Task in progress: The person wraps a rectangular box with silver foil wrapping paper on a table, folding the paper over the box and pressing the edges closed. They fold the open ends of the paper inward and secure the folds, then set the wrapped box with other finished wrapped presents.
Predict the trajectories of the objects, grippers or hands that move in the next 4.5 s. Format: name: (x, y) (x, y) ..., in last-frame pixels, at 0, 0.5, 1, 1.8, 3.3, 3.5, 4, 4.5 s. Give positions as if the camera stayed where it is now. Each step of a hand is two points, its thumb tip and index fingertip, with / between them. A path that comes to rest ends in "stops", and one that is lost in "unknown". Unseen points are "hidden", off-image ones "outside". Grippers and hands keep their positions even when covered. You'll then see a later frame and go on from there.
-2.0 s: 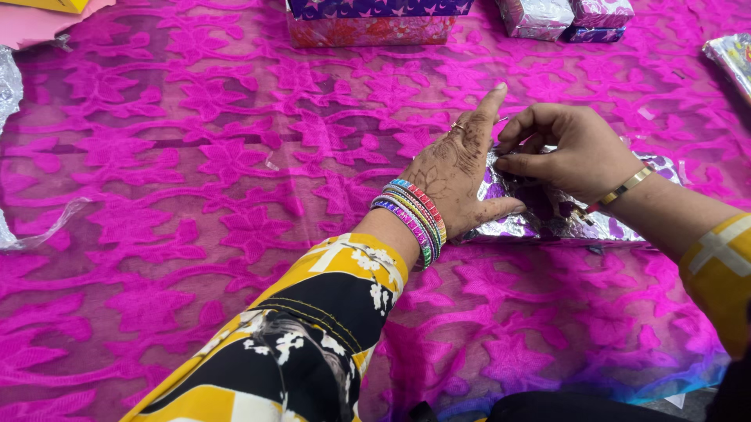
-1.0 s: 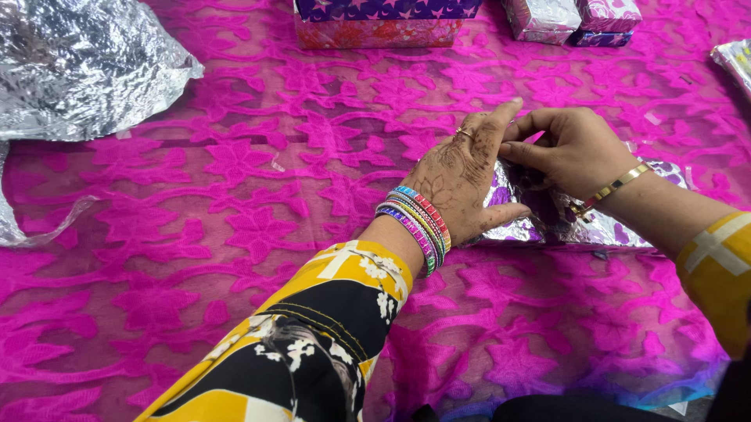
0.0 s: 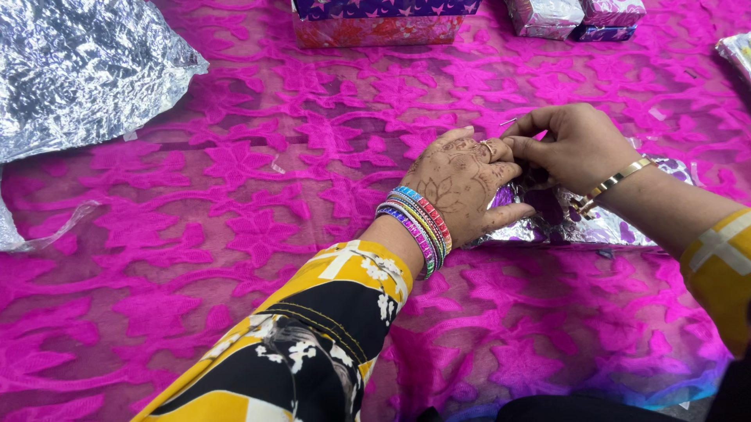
box wrapped in silver foil with purple hearts: (566, 206) (564, 206) (565, 206) (564, 207) (577, 196) (580, 199) (581, 201) (572, 179)
left hand: (531, 212)/(513, 168) (530, 213)/(512, 175) (530, 211)/(513, 174) (527, 211)/(512, 176) (542, 207)/(525, 171) (563, 238)/(535, 152) (541, 239)/(547, 158) (517, 184)/(513, 128)
right hand: (510, 146)/(508, 141) (511, 144)/(510, 139) (522, 135)/(513, 124) (522, 145)/(502, 145) (596, 164)/(591, 143) (615, 168)/(609, 147) (633, 166)/(638, 158) (634, 171)/(621, 167)

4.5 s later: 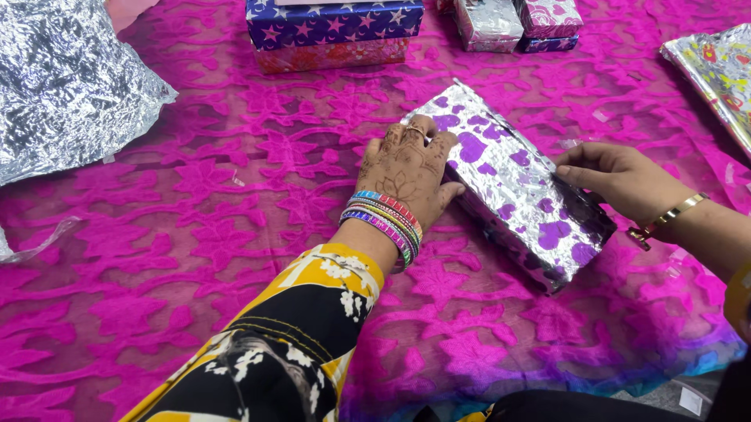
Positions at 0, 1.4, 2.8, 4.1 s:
box wrapped in silver foil with purple hearts: (507, 184) (520, 139) (584, 85) (594, 64)
left hand: (456, 192)/(448, 142) (455, 189)/(493, 128) (520, 115)/(580, 24) (623, 29)/(617, 7)
right hand: (561, 174)/(552, 170) (581, 145)/(568, 140) (602, 135)/(609, 87) (612, 122)/(593, 116)

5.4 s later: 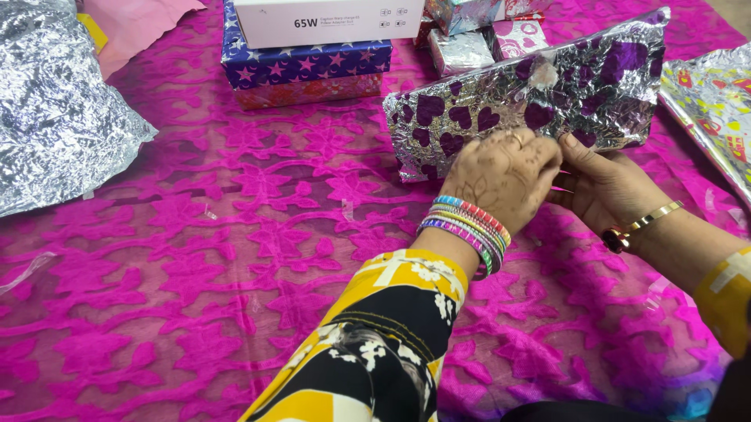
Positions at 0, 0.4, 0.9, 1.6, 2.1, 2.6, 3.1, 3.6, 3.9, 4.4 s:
box wrapped in silver foil with purple hearts: (528, 103) (543, 103) (546, 104) (535, 98) (547, 100) (549, 97) (545, 93) (542, 93) stops
left hand: (559, 167)/(550, 160) (554, 77)/(539, 24) (553, 65)/(549, 61) (545, 132)/(539, 125) (496, 201)/(491, 195) (479, 194)/(477, 183) (522, 131)/(524, 116) (526, 82)/(516, 77) (522, 87)/(507, 82) (547, 109)/(532, 103)
right hand: (571, 138)/(543, 145) (571, 141)/(551, 142) (572, 145)/(551, 152) (582, 131)/(557, 146) (594, 130)/(571, 148) (597, 125)/(575, 143) (594, 127)/(564, 145) (582, 133)/(566, 141) (582, 134)/(567, 138) (578, 135)/(560, 128)

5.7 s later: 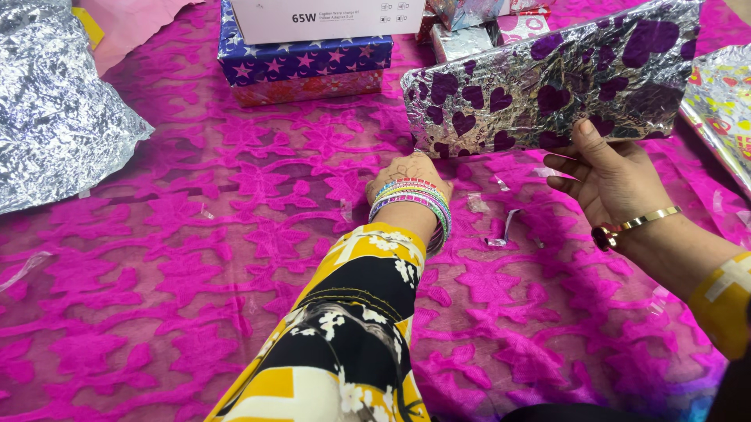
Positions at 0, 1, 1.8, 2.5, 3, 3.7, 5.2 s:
box wrapped in silver foil with purple hearts: (549, 87) (542, 77) (542, 83) (514, 139) (519, 145) (528, 141) (556, 129)
left hand: (444, 186)/(419, 180) (502, 107)/(484, 55) (510, 116)/(488, 54) (466, 137)/(477, 126) (482, 139)/(476, 138) (437, 122)/(431, 125) (485, 150)/(509, 95)
right hand: (586, 124)/(580, 130) (564, 126)/(564, 108) (558, 115)/(575, 76) (544, 165)/(567, 126) (546, 178)/(570, 138) (560, 174)/(592, 133) (569, 158)/(599, 109)

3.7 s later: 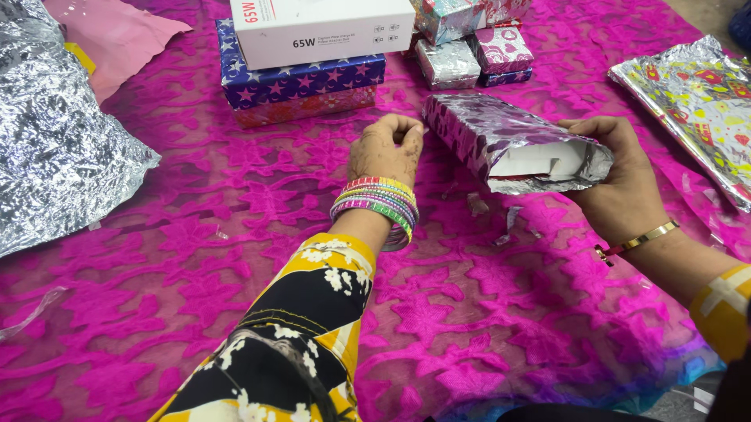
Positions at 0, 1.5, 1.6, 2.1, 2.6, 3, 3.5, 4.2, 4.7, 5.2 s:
box wrapped in silver foil with purple hearts: (512, 143) (537, 130) (540, 125) (556, 94) (558, 80) (562, 71) (563, 63) (572, 52) (575, 55) (569, 65)
left hand: (422, 129)/(417, 131) (471, 154)/(489, 101) (470, 153)/(488, 97) (498, 128)/(494, 60) (501, 102)/(483, 24) (512, 94)/(482, 18) (513, 77)/(492, 8) (530, 55)/(505, 12) (538, 59)/(528, 20) (549, 58)/(540, 32)
right hand: (545, 174)/(573, 133) (553, 158)/(578, 109) (556, 152)/(582, 101) (575, 128)/(588, 85) (587, 99)/(598, 97) (591, 92)/(592, 74) (596, 81)/(590, 69) (619, 64)/(619, 72) (619, 70)/(619, 59) (612, 73)/(612, 53)

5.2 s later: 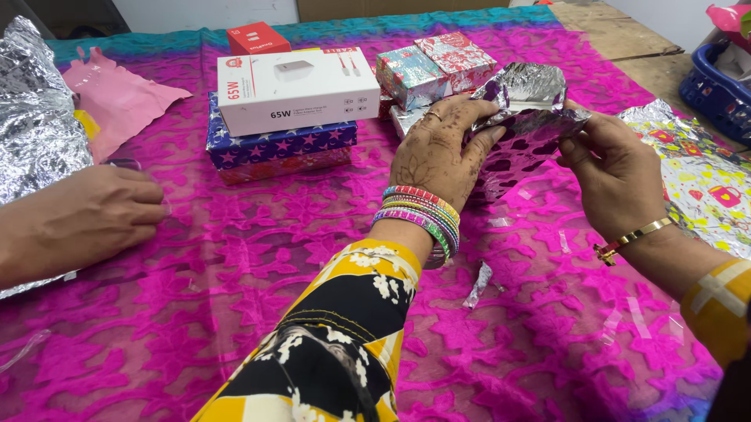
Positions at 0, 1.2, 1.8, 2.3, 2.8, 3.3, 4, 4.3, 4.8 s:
box wrapped in silver foil with purple hearts: (522, 136) (514, 148) (514, 149) (510, 149) (511, 149) (509, 150) (507, 150) stops
left hand: (502, 132)/(493, 109) (499, 128)/(485, 125) (500, 119)/(482, 123) (497, 118)/(484, 118) (497, 121)/(480, 117) (494, 119)/(476, 96) (493, 121)/(487, 114) (492, 122)/(492, 109) (493, 124)/(497, 112)
right hand: (562, 143)/(559, 126) (556, 139)/(551, 122) (567, 128)/(552, 128) (562, 122)/(549, 118) (559, 122)/(549, 115) (557, 124)/(553, 115) (555, 124)/(542, 100) (556, 124)/(544, 110) (556, 123)/(550, 112)

